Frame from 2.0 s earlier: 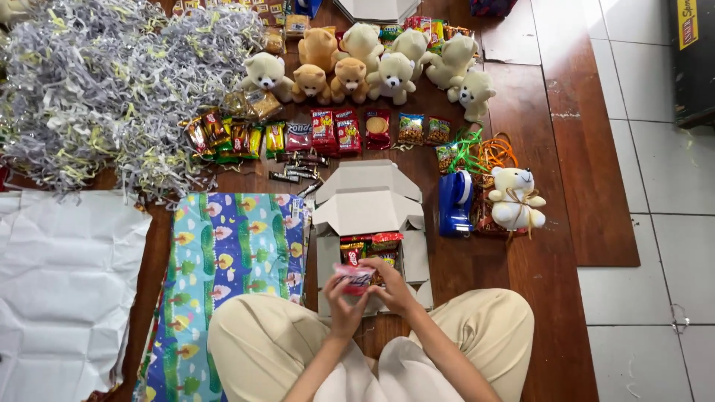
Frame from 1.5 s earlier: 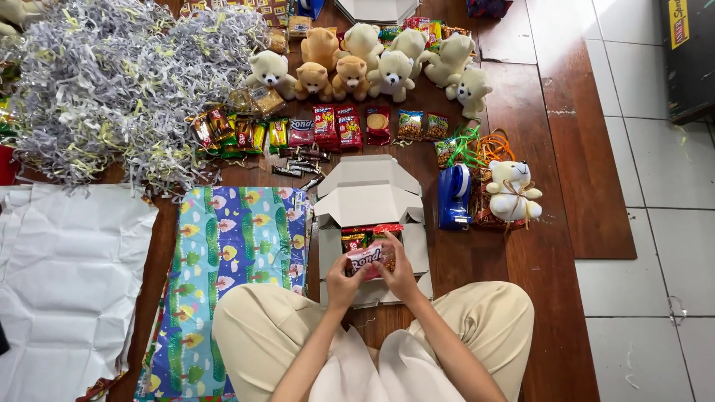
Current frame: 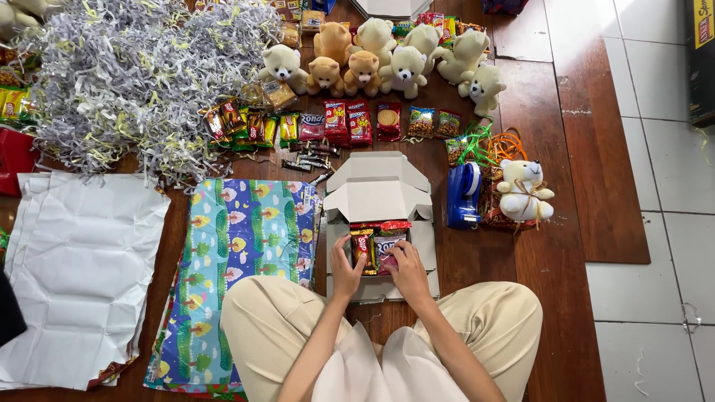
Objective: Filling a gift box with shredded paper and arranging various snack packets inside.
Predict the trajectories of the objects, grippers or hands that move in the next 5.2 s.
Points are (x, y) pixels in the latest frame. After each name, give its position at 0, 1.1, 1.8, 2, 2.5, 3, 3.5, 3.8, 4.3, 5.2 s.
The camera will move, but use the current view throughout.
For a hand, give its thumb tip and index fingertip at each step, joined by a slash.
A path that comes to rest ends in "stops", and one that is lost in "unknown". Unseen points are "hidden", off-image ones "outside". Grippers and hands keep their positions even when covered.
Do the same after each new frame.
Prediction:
small dark candy stick: (320, 179) (320, 179) (320, 179) (320, 179) (320, 179) (323, 190) (363, 254) (369, 256) hidden hidden
left hand: (366, 253)/(350, 235) (365, 253)/(351, 235) (352, 247)/(344, 234) (326, 229)/(325, 220) (315, 189)/(309, 174) (332, 192)/(320, 187) (376, 277)/(369, 247) (365, 260)/(364, 242) (365, 254)/(357, 233) (359, 248)/(352, 232)
right hand: (386, 267)/(386, 254) (397, 248)/(396, 252) (411, 248)/(412, 243) (417, 246)/(419, 239) (422, 241)/(424, 233) (412, 242)/(412, 236) (377, 262)/(365, 262) (383, 253)/(380, 252) (375, 249)/(379, 238) (394, 234)/(394, 234)

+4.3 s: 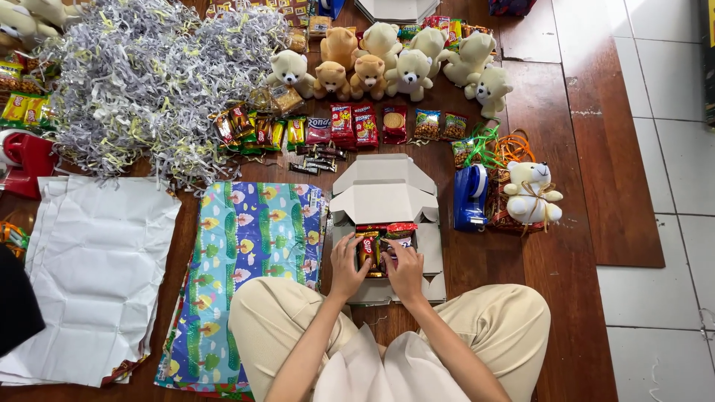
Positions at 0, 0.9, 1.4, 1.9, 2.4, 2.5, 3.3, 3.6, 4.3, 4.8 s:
green and white floral gift box: (385, 250) (385, 250) (385, 252) (383, 234) (374, 234) (374, 233) stops
left hand: (371, 257)/(364, 236) (366, 251)/(359, 235) (373, 288)/(378, 312) (364, 249)/(354, 247) (361, 255)/(347, 229) (361, 255)/(347, 227) (355, 248)/(353, 239) (342, 242)/(353, 237) (363, 251)/(353, 237) (362, 249)/(352, 237)
right hand: (381, 252)/(385, 241) (400, 237)/(400, 237) (431, 227)/(424, 215) (437, 241)/(430, 234) (403, 271)/(400, 268) (407, 268)/(397, 266) (437, 255)/(435, 241) (387, 256)/(390, 232) (387, 236)/(384, 228) (367, 231)/(378, 206)

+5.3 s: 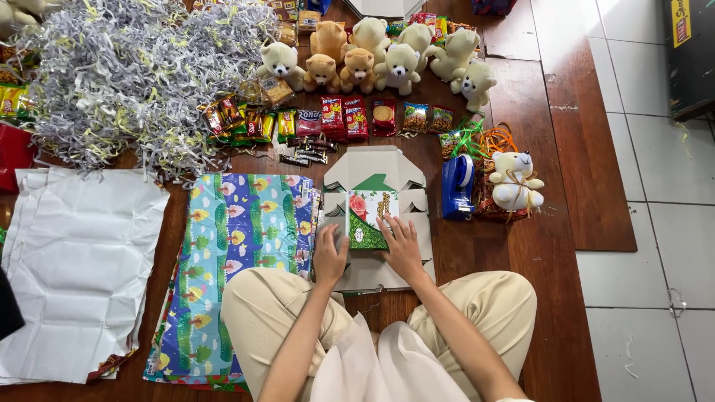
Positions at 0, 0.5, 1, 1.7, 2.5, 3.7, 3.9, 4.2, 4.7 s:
green and white floral gift box: (373, 220) (372, 215) (372, 214) (372, 216) (371, 239) (378, 219) (374, 217) stops
left hand: (347, 235)/(337, 224) (361, 245)/(345, 224) (367, 244)/(347, 225) (366, 247)/(348, 226) (340, 233)/(333, 221) (382, 197)/(385, 181) (380, 195)/(377, 184) (376, 194)/(371, 184) (373, 192)/(369, 183)
right hand: (373, 252)/(376, 218) (374, 244)/(380, 212) (374, 242)/(381, 212) (371, 242)/(378, 212) (387, 260)/(387, 216) (382, 263)/(394, 247) (389, 254)/(399, 242) (381, 259)/(366, 263) (399, 254)/(399, 253)

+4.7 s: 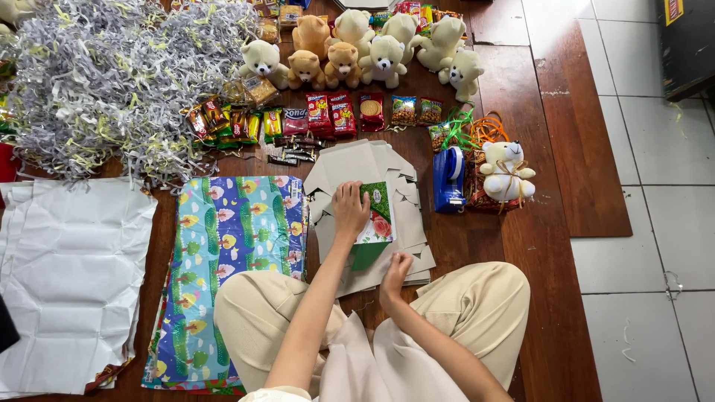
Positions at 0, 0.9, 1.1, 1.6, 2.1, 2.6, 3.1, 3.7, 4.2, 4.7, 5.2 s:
left hand: (367, 193)/(362, 184) (372, 190)/(358, 176) (353, 192)/(347, 185) (347, 190)/(333, 178) (361, 183)/(357, 184) (361, 183)/(358, 185) (360, 182)/(359, 181) (364, 184)/(357, 181) (365, 184)/(356, 182) (365, 185)/(356, 182) (337, 175)/(334, 164)
right hand: (396, 254)/(396, 253) (376, 266)/(384, 248) (375, 267)/(383, 240) (396, 243)/(397, 229) (377, 244)/(373, 243) (376, 246)/(370, 235) (379, 252)/(379, 232) (377, 239)/(380, 234) (374, 237)/(377, 236) (377, 236)/(378, 235) (389, 229)/(393, 226)

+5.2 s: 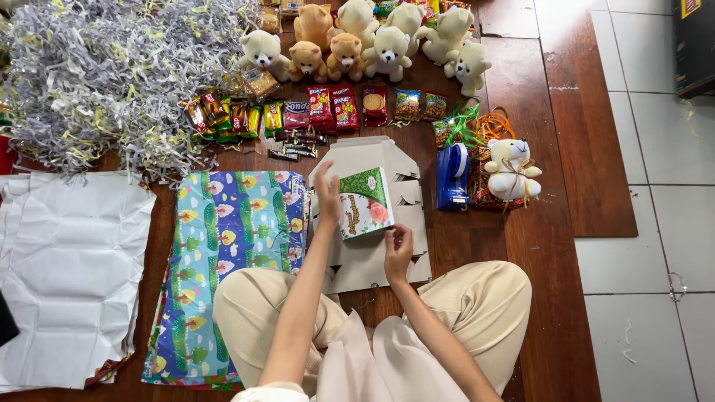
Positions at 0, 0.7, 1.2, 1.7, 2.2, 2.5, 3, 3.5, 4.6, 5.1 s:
green and white floral gift box: (364, 203) (352, 215) (357, 219) (372, 218) (370, 220) (373, 217) stops
left hand: (337, 173)/(334, 161) (351, 230)/(324, 234) (338, 239)/(327, 231) (339, 236)/(338, 221) (339, 235)/(337, 222) (356, 233)/(342, 216) (358, 245)/(342, 223) (346, 240)/(343, 224) (381, 250)/(382, 244) (367, 245)/(356, 229)
right hand: (389, 228)/(393, 225) (404, 219)/(404, 211) (394, 227)/(384, 216) (421, 221)/(413, 215) (381, 226)/(381, 216) (385, 229)/(391, 214) (365, 243)/(363, 224) (370, 241)/(364, 230) (401, 238)/(399, 222) (397, 232)/(402, 210)

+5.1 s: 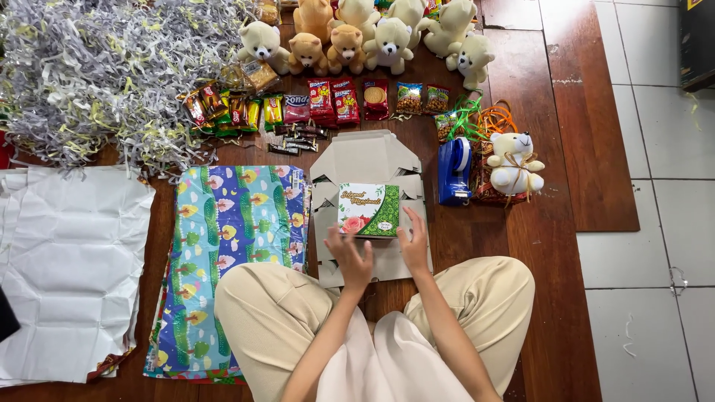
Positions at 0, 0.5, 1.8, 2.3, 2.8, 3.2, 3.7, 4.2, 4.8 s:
left hand: (366, 241)/(355, 226) (348, 233)/(338, 219) (348, 242)/(337, 219) (352, 238)/(336, 219) (354, 235)/(344, 220) (367, 241)/(369, 239) (387, 245)/(387, 240) (389, 239)/(392, 237) (366, 234)/(364, 218)
right hand: (397, 228)/(402, 206) (380, 231)/(375, 210) (366, 236)/(359, 230) (367, 237)/(360, 231) (391, 232)/(390, 213) (389, 233)/(390, 213) (392, 231)/(391, 213) (396, 230)/(391, 213) (376, 242)/(368, 221)

